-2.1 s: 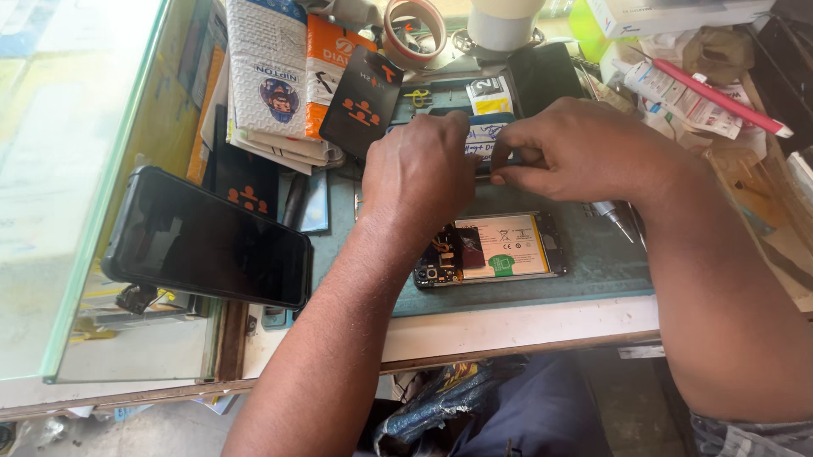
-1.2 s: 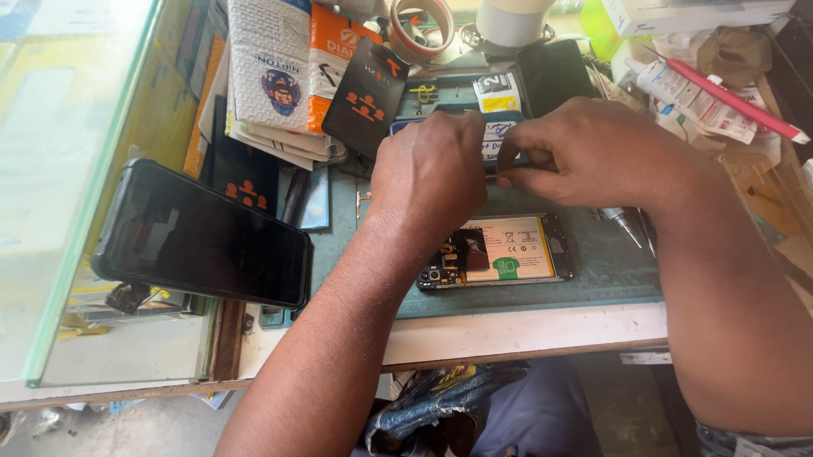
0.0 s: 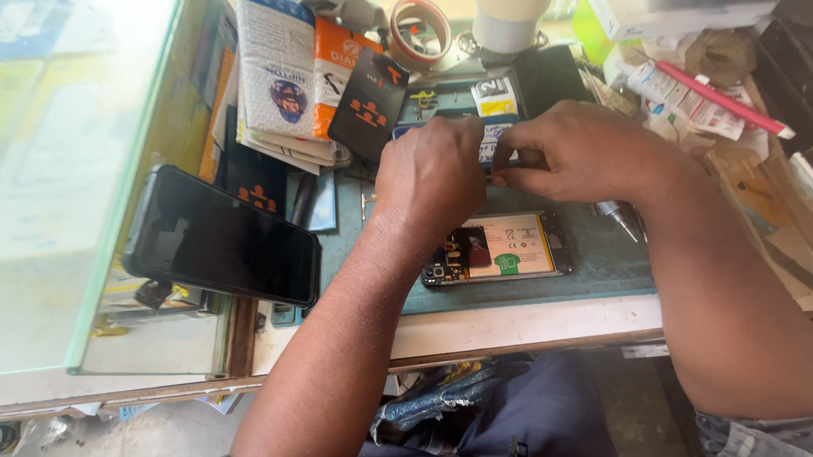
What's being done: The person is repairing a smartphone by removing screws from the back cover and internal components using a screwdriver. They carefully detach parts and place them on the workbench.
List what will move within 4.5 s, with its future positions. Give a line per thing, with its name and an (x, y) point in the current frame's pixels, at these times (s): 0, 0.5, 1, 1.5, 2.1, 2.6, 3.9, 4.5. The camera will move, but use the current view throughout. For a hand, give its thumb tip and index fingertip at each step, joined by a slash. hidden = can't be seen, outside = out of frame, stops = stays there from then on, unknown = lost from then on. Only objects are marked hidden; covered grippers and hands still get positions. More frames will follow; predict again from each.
left hand: (477, 170)/(466, 148) (464, 142)/(447, 133) (460, 149)/(438, 134) (508, 196)/(505, 165) (477, 180)/(456, 118) (484, 160)/(458, 124) (461, 143)/(441, 127) (468, 156)/(449, 143)
right hand: (499, 182)/(501, 170) (501, 173)/(508, 165) (545, 154)/(566, 150) (582, 155)/(622, 150) (539, 142)/(521, 95) (544, 134)/(526, 81) (490, 211)/(487, 196) (473, 233)/(462, 223)

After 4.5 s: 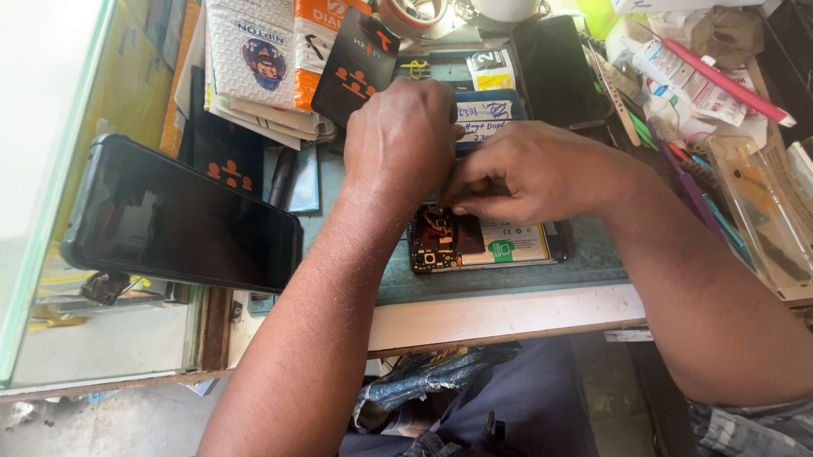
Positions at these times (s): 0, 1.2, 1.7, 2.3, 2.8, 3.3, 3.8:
left hand: (459, 131)/(440, 116) (471, 100)/(446, 96) (472, 102)/(449, 102) stops
right hand: (464, 214)/(452, 203) (455, 210)/(488, 206) (451, 211)/(491, 209) (448, 215)/(474, 206) stops

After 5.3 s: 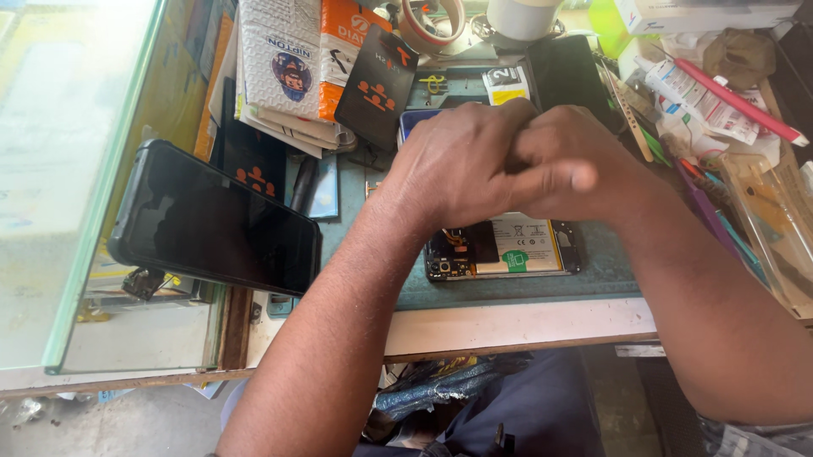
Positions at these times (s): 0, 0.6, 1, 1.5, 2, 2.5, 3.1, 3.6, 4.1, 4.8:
left hand: (577, 181)/(512, 142) (555, 128)/(496, 95) (547, 108)/(501, 88) (539, 97)/(496, 82) (537, 98)/(493, 90) (534, 92)/(492, 91) (531, 96)/(489, 92) (532, 98)/(490, 95) (478, 89)/(493, 70) (483, 124)/(492, 103)
right hand: (501, 180)/(513, 167) (510, 172)/(504, 157) (483, 229)/(477, 200) (471, 224)/(454, 223) (478, 209)/(459, 202) (474, 216)/(449, 216) (472, 218)/(455, 212) (482, 204)/(467, 197) (485, 175)/(500, 160) (493, 150)/(499, 127)

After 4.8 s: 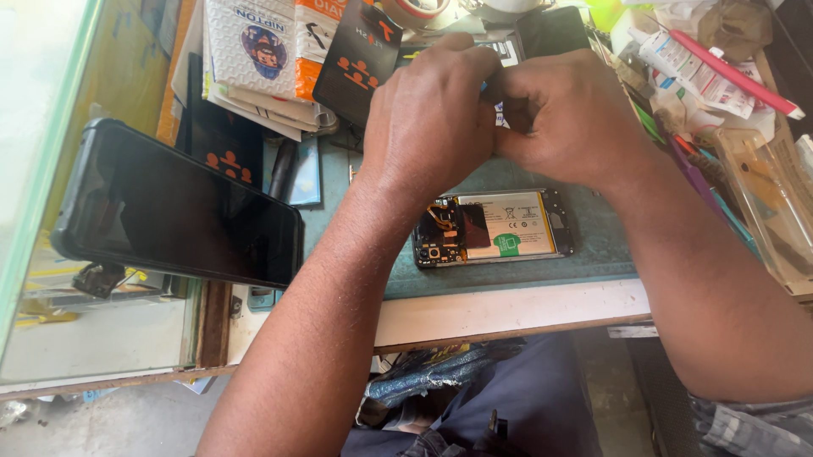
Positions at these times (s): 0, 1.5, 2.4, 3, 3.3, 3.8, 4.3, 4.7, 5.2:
silver precision screwdriver: hidden hidden hidden (613, 183) (613, 183) (613, 183) (613, 183) (609, 172) (566, 151)
left hand: (474, 103)/(483, 80) (482, 109)/(488, 80) (484, 97)/(479, 100) (485, 128)/(481, 114) (466, 115)/(455, 110) (461, 115)/(455, 110) (458, 126)/(445, 118) (469, 120)/(448, 112) (473, 119)/(451, 108)
right hand: (484, 132)/(491, 106) (491, 130)/(500, 103) (501, 123)/(514, 104) (499, 148)/(507, 128) (524, 111)/(526, 94) (505, 135)/(506, 124) (553, 132)/(563, 119) (580, 156)/(596, 150) (546, 130)/(540, 117)

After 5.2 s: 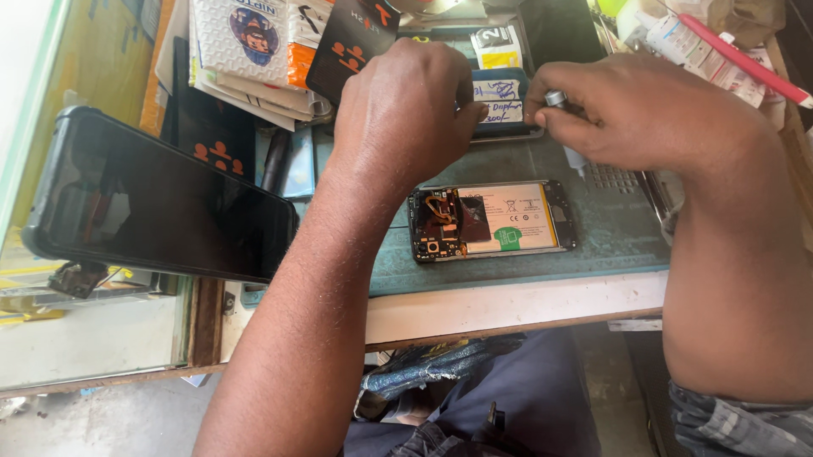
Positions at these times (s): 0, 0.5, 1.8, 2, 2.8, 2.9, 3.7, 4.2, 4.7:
silver precision screwdriver: (569, 142) (543, 154) hidden hidden hidden hidden hidden (544, 129) (544, 129)
small orange flex cable: (438, 209) (438, 209) (443, 198) (443, 189) (433, 207) (432, 207) (431, 199) stops
left hand: (474, 110)/(452, 99) (456, 26)/(430, 41) (470, 49)/(438, 54) (468, 51)/(432, 54) (473, 72)/(443, 74) (477, 74)/(444, 73) (473, 87)/(445, 78) (499, 141)/(477, 127) (520, 114)/(496, 89)
right hand: (549, 120)/(543, 108) (539, 173)/(530, 144) (447, 213)/(446, 190) (455, 198)/(455, 183) (469, 215)/(451, 205) (469, 210)/(455, 199) (468, 210)/(460, 203) (240, 248)/(180, 212) (287, 274)/(266, 252)

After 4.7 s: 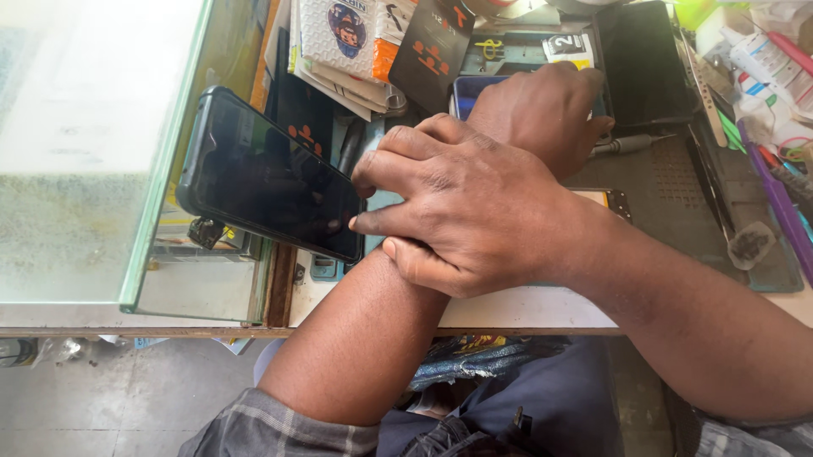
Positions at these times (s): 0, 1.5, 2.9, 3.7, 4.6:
silver precision screwdriver: (629, 143) (643, 146) (668, 59) (673, 43) (657, 155)
left hand: (605, 125)/(582, 98) (575, 86)/(538, 76) (575, 253)/(566, 180) (543, 122)/(531, 106) (491, 52)/(466, 46)
right hand: (388, 249)/(364, 228) (631, 167)/(627, 142) (652, 77)/(669, 43) (656, 57)/(662, 33) (632, 168)/(646, 153)

